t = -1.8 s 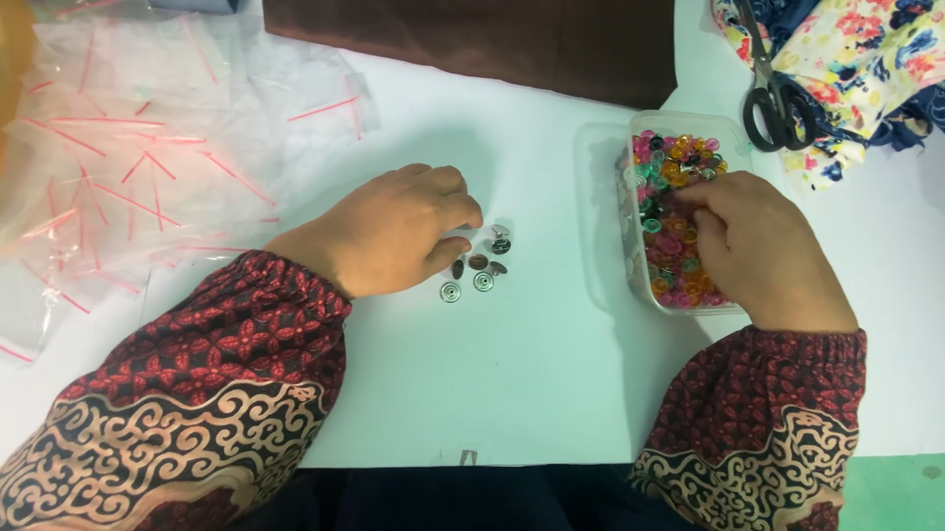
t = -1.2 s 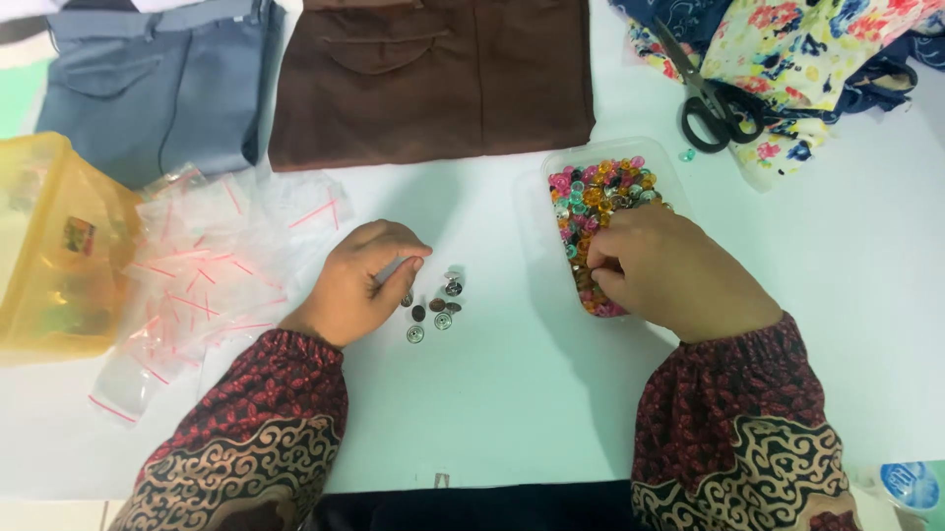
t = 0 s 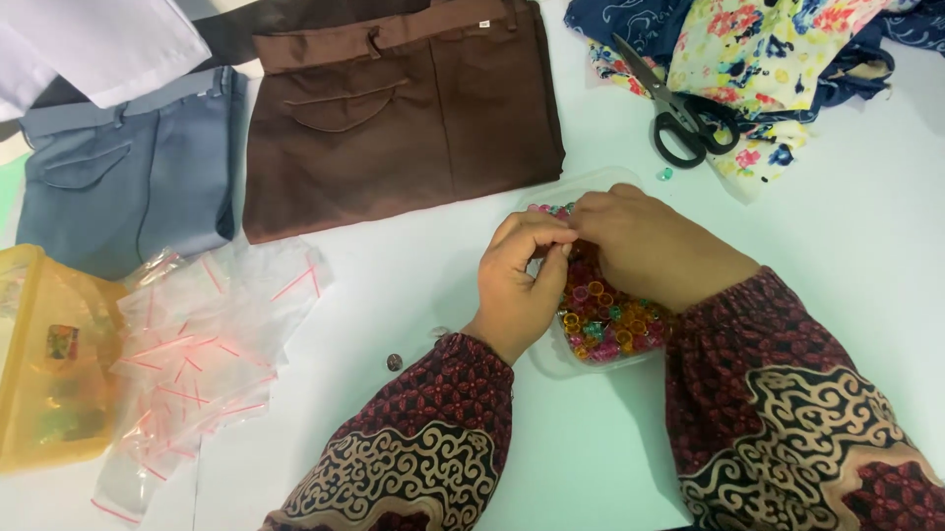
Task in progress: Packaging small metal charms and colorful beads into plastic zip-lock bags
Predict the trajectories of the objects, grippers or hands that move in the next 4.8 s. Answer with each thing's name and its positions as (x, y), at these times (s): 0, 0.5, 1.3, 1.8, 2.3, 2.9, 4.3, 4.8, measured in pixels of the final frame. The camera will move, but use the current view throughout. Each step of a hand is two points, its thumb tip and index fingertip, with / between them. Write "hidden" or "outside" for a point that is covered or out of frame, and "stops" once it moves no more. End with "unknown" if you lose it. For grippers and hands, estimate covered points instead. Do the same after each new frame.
small round silver charm: hidden hidden hidden hidden (402, 328) (420, 347) hidden hidden
bunch of small dark metal charms: (421, 362) (421, 362) (421, 362) (421, 362) (421, 362) (421, 362) (431, 380) (443, 368)
left hand: (561, 238)/(575, 234) (557, 245)/(576, 239) (561, 243)/(577, 242) (552, 310)/(562, 312) (387, 321)/(388, 329) (407, 327)/(414, 323) (413, 330)/(417, 322) (424, 330)/(427, 321)
right hand: (603, 237)/(565, 242) (688, 270)/(622, 269) (587, 258)/(583, 263) (561, 241)/(551, 234) (417, 332)/(401, 334) (432, 344)/(413, 350) (432, 388)/(414, 366) (444, 384)/(426, 361)

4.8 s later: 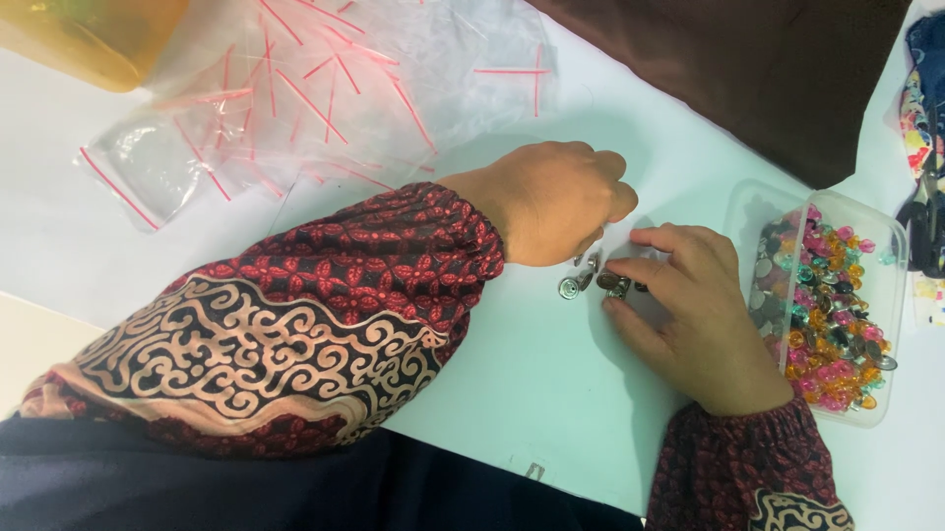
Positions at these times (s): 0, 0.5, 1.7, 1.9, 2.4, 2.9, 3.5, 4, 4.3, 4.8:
right hand: (609, 301)/(610, 268) (621, 286)/(615, 260) (615, 290)/(614, 261) (616, 289)/(613, 257) (614, 289)/(611, 256) (614, 288)/(611, 255) (612, 286)/(610, 256) (614, 285)/(610, 253) stops

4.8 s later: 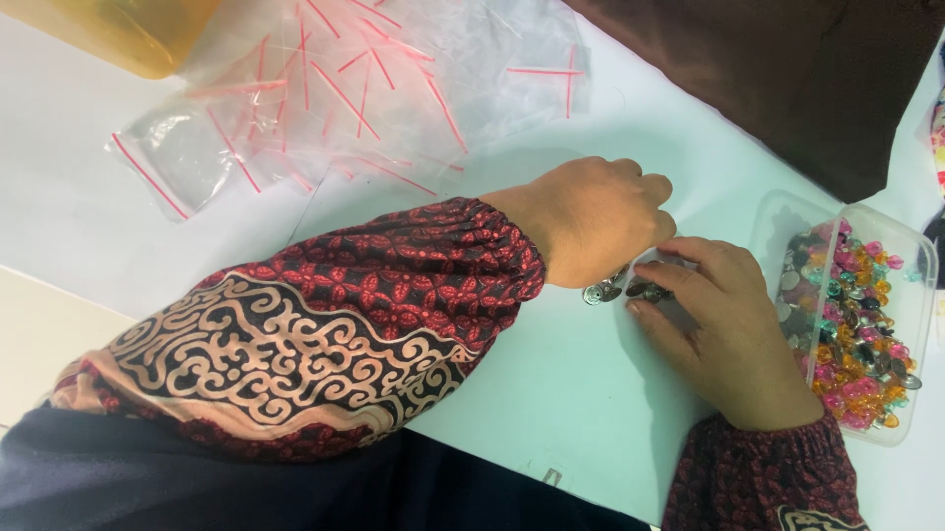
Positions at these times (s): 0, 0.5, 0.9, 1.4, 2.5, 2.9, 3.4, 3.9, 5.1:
left hand: (611, 247)/(638, 243) (609, 249)/(630, 245) (617, 249)/(637, 241) (623, 246)/(641, 246) (626, 253)/(635, 252) (626, 252)/(637, 252) (626, 256)/(635, 254) (616, 253)/(633, 256) (616, 241)/(624, 261)
right hand: (637, 304)/(637, 269) (636, 304)/(637, 271) (638, 304)/(640, 270) (635, 305)/(635, 267) (632, 305)/(639, 266) (629, 308)/(635, 264) (631, 311)/(632, 266) (632, 308)/(638, 265) (680, 284)/(650, 266)

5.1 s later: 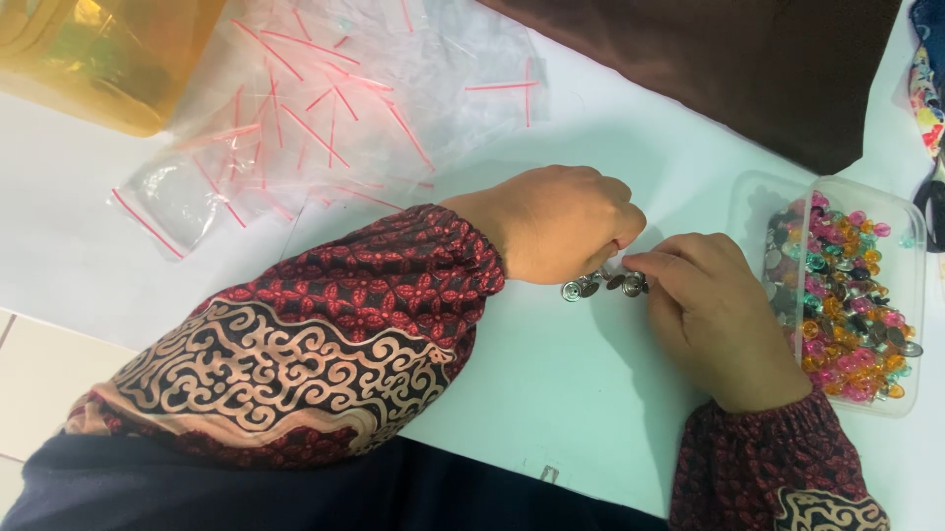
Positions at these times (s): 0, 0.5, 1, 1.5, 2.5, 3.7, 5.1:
bunch of small dark metal charms: (629, 283) (629, 283) (635, 283) (666, 290) (651, 284) stops
right hand: (658, 275)/(626, 260) (697, 264)/(663, 249) (671, 289)/(627, 260) (649, 293)/(639, 276) (697, 274)/(659, 254) (660, 275)/(641, 256) (632, 292)/(624, 264)

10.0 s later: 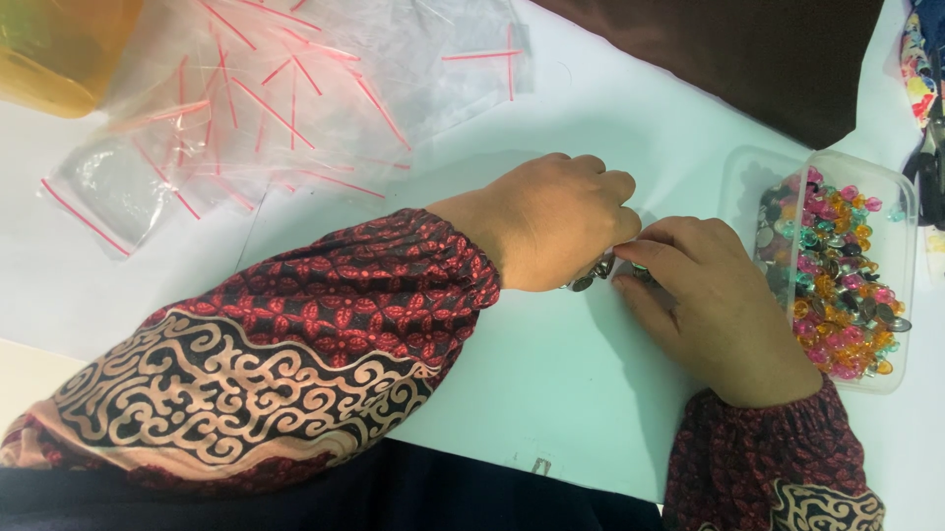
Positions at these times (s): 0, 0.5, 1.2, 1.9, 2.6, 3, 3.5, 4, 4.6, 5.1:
left hand: (584, 240)/(601, 243) (585, 241)/(601, 247) (586, 237)/(605, 245) (583, 239)/(596, 247) (591, 242)/(594, 249) (600, 246)/(602, 244) (596, 246)/(586, 253) (597, 248)/(585, 251) (602, 249)/(596, 244) (594, 244)/(589, 249)

